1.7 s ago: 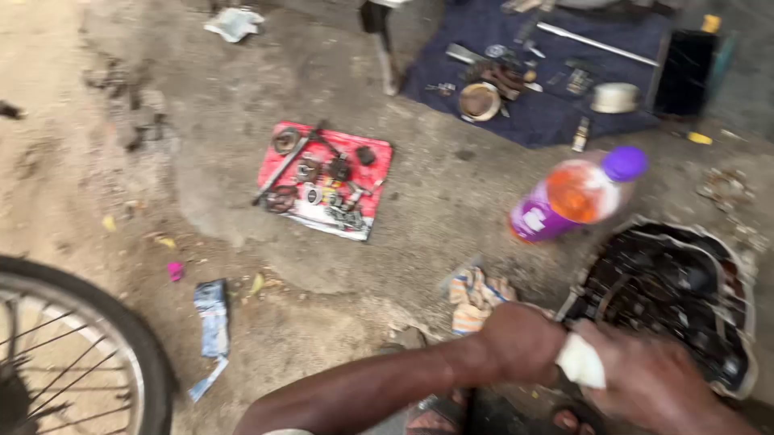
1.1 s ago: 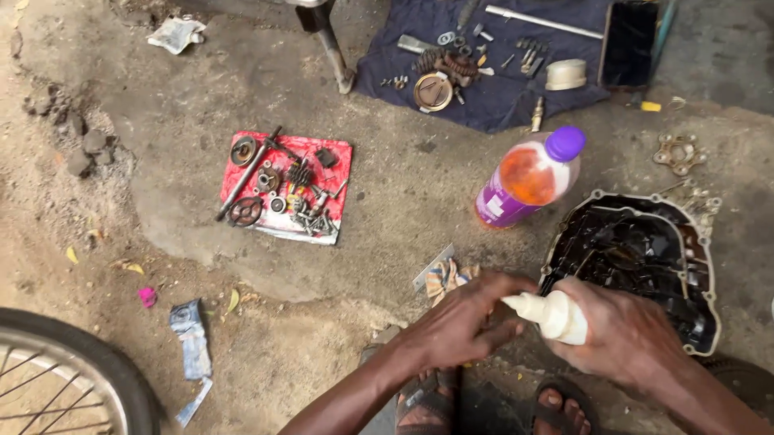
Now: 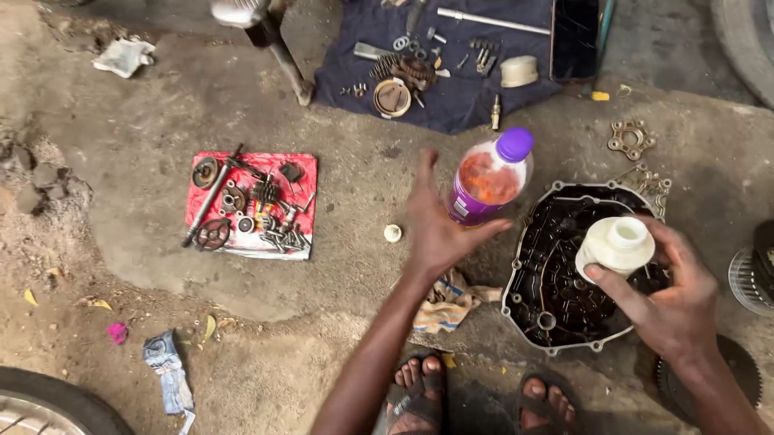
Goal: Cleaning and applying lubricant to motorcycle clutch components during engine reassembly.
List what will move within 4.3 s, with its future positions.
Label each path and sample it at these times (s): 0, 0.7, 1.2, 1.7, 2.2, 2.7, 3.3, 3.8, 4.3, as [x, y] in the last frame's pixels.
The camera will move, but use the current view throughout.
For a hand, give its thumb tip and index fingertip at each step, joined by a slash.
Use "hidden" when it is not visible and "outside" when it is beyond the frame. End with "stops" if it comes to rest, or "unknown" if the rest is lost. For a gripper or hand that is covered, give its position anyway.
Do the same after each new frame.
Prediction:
white plastic squeeze bottle: [614, 249] [647, 263] [531, 222] [469, 241] stops
clear bottle with purple label: [487, 180] [532, 202] [491, 200] [433, 310] [445, 333] [424, 313] [413, 314] [406, 309] [415, 310]
purple screw cap: [515, 144] [668, 238] [527, 154] [476, 293] [520, 319] [507, 280] [527, 192] [475, 210] [477, 195]
left hand: [509, 227]/[427, 150] [502, 248]/[572, 157] [510, 247]/[482, 142] [448, 346]/[438, 290] [443, 382]/[428, 293] [432, 366]/[411, 273] [423, 369]/[399, 285] [415, 350]/[400, 286] [421, 363]/[394, 281]
right hand: [598, 272]/[639, 223] [623, 293]/[671, 238] [513, 245]/[538, 203] [486, 303]/[482, 259] [534, 347]/[509, 308] [525, 293]/[503, 250] [534, 212]/[524, 185] [512, 257]/[483, 208] [478, 283]/[474, 232]

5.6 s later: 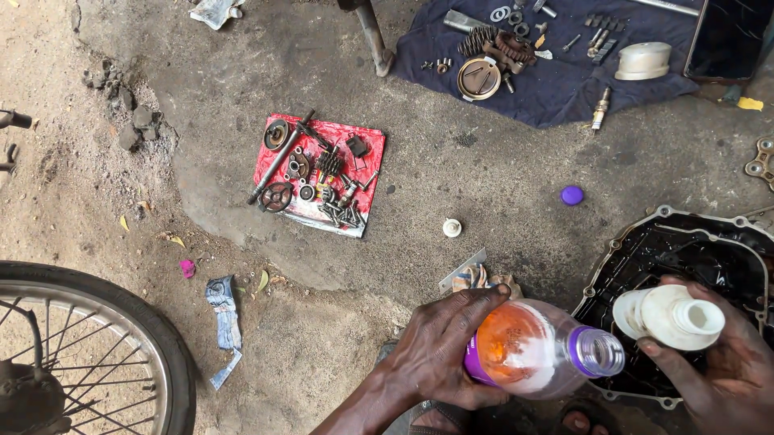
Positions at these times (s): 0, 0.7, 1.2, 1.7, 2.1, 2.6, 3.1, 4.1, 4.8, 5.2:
white plastic squeeze bottle: [668, 315] [714, 346] [731, 364] [731, 374] outside outside outside outside outside outside
clear bottle with purple label: [522, 349] [543, 320] [572, 328] [561, 322] [544, 317] [566, 331] [557, 322] [553, 316] stops
left hand: [502, 390]/[497, 295] [526, 363]/[586, 267] [541, 365]/[648, 290] [542, 372]/[652, 292] [513, 353]/[619, 287] [528, 356]/[662, 307] [529, 348]/[647, 298] [522, 339]/[636, 289] [521, 335]/[639, 287] [526, 337]/[644, 289]
right hand: [651, 339]/[693, 286] [677, 368]/[725, 304] [679, 377]/[736, 320] [660, 385]/[726, 332] [677, 401]/[749, 347] [696, 415]/outside [687, 413]/[765, 361] [684, 405]/[763, 358] [680, 401]/[757, 356] [684, 401]/[757, 355]

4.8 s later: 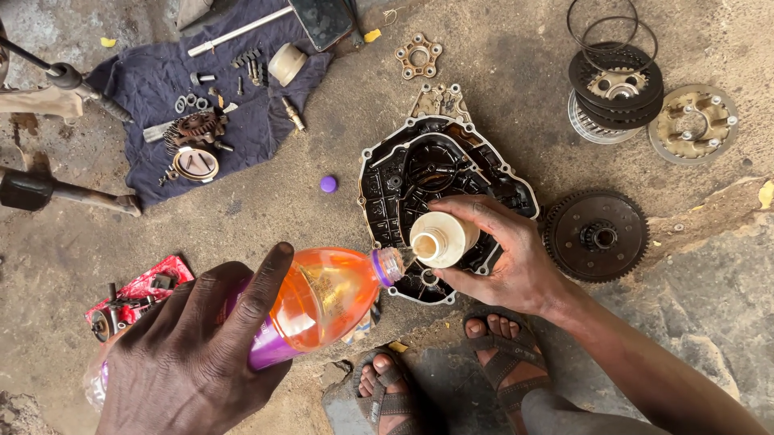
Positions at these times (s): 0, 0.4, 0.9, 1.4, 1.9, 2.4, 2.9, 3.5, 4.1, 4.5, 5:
white plastic squeeze bottle: [443, 238] [443, 236] [443, 237] [445, 237] [444, 237] [444, 236] [443, 236] [443, 236] [441, 235] [418, 220] [321, 218]
clear bottle with purple label: [260, 314] [259, 313] [259, 313] [258, 313] [257, 315] [257, 315] [256, 314] [256, 313] [262, 310] [311, 261] [230, 189]
left hand: [281, 338]/[283, 249] [283, 338]/[284, 249] [283, 337]/[284, 250] [280, 338]/[282, 252] [280, 337]/[284, 254] [280, 338]/[282, 252] [279, 342]/[283, 251] [277, 338]/[281, 253] [281, 339]/[285, 250] [334, 303]/[274, 214] [277, 198]/[184, 178]
right hand: [441, 272]/[438, 205] [443, 270]/[438, 204] [443, 270]/[438, 206] [442, 270]/[440, 205] [442, 269]/[440, 205] [442, 268]/[440, 204] [439, 270]/[439, 204] [440, 269]/[440, 204] [438, 269]/[438, 202] [417, 261]/[415, 192] [326, 245]/[313, 204]

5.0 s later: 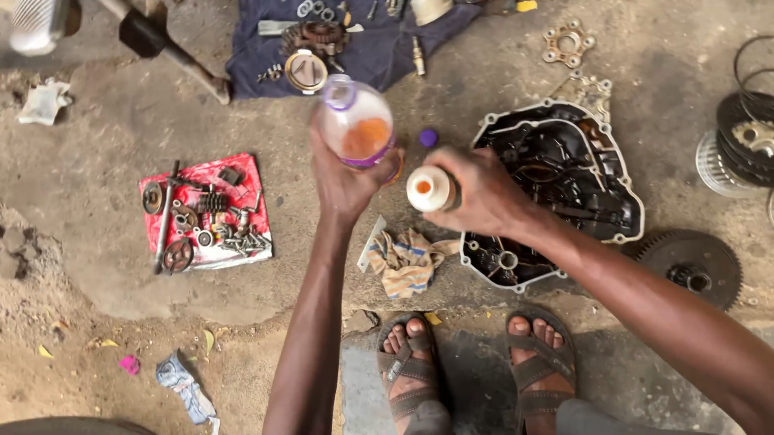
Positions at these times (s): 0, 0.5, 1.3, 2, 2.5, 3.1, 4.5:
white plastic squeeze bottle: [432, 188] [426, 207] stops
clear bottle with purple label: [358, 128] [346, 134] [364, 128] [363, 134] [356, 134] [343, 152] [364, 138]
purple screw cap: [428, 138] [428, 138] [416, 112] [400, 80] [356, 88] [366, 92] [400, 76]
left hand: [397, 153]/[320, 102] [396, 162]/[334, 115] [408, 162]/[357, 109] [402, 172]/[351, 113] [399, 177]/[347, 113] [234, 210]/[183, 185] [398, 164]/[327, 99]
right hand: [428, 215]/[429, 172] [474, 224]/[430, 154] unknown

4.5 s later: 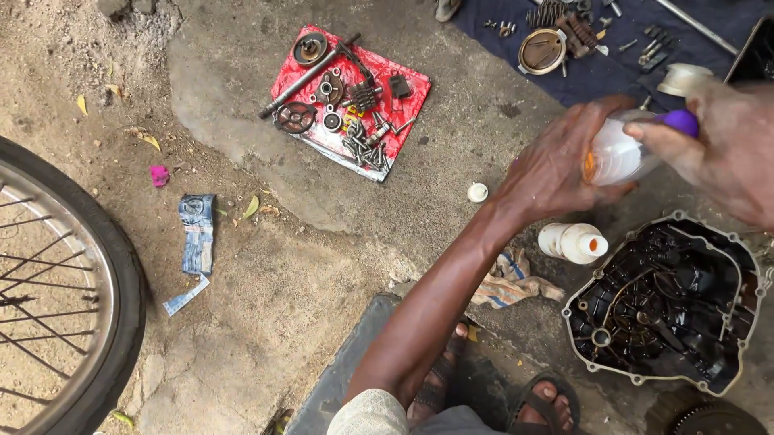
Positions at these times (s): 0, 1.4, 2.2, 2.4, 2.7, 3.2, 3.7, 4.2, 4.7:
white plastic squeeze bottle: [571, 242] [571, 242] [652, 294] [675, 308] [701, 316] hidden hidden hidden [742, 340]
clear bottle with purple label: [611, 151] [612, 144] [616, 171] stops
purple screw cap: [681, 124] [687, 126] [718, 153] stops
left hand: [627, 194]/[627, 99] [611, 204]/[600, 73] [639, 299]/[638, 261] [716, 345]/[670, 297] [735, 343]/[689, 298] [714, 334]/[718, 294] [710, 348]/[680, 318] [719, 340]/[739, 317] outside/[696, 320]
right hand: [652, 138]/[668, 116] [701, 187]/[727, 177] [573, 295]/[611, 248] [599, 325]/[642, 281] [625, 320]/[677, 298] [623, 327]/[665, 315] [625, 326]/[668, 304] [636, 321]/[673, 300] [660, 311]/[735, 313]

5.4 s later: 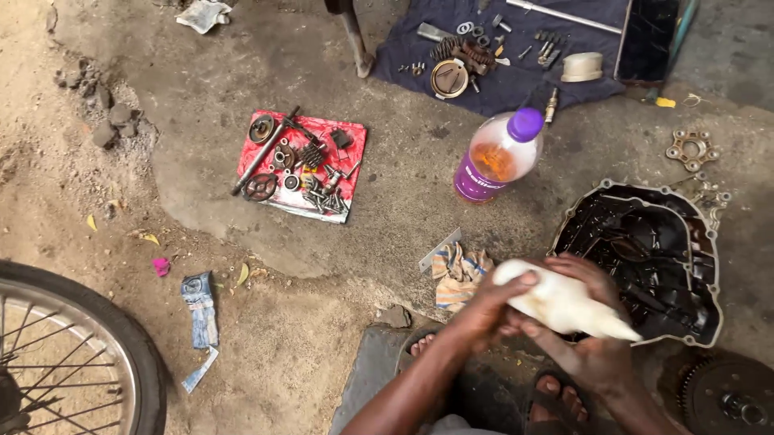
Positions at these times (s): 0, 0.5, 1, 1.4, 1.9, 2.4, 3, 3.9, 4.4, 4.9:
white plastic squeeze bottle: [547, 297] [521, 289] [532, 304] [525, 295] [456, 281] [442, 296] [485, 279] [496, 291] [493, 283] [482, 282]
white pointed nozzle cap: [617, 327] [590, 309] [632, 305] [630, 295] [524, 274] [497, 304] [550, 293] [593, 289] [589, 285] [580, 285]
left hand: [530, 276]/[545, 282] [499, 280]/[513, 252] [521, 285]/[550, 292] [522, 284]/[553, 288] [445, 283]/[473, 264] [421, 298]/[464, 288] [462, 281]/[491, 246] [499, 286]/[531, 279] [495, 279]/[530, 268] [484, 274]/[519, 262]
right hand: [528, 326]/[561, 271] [618, 305]/[611, 289] [645, 308]/[648, 292] [648, 291]/[657, 283] [631, 293]/[638, 288] [703, 285]/[709, 282] [754, 273]/[745, 294] [737, 272]/[745, 284] [756, 275]/[757, 287] [739, 292]/[738, 299]

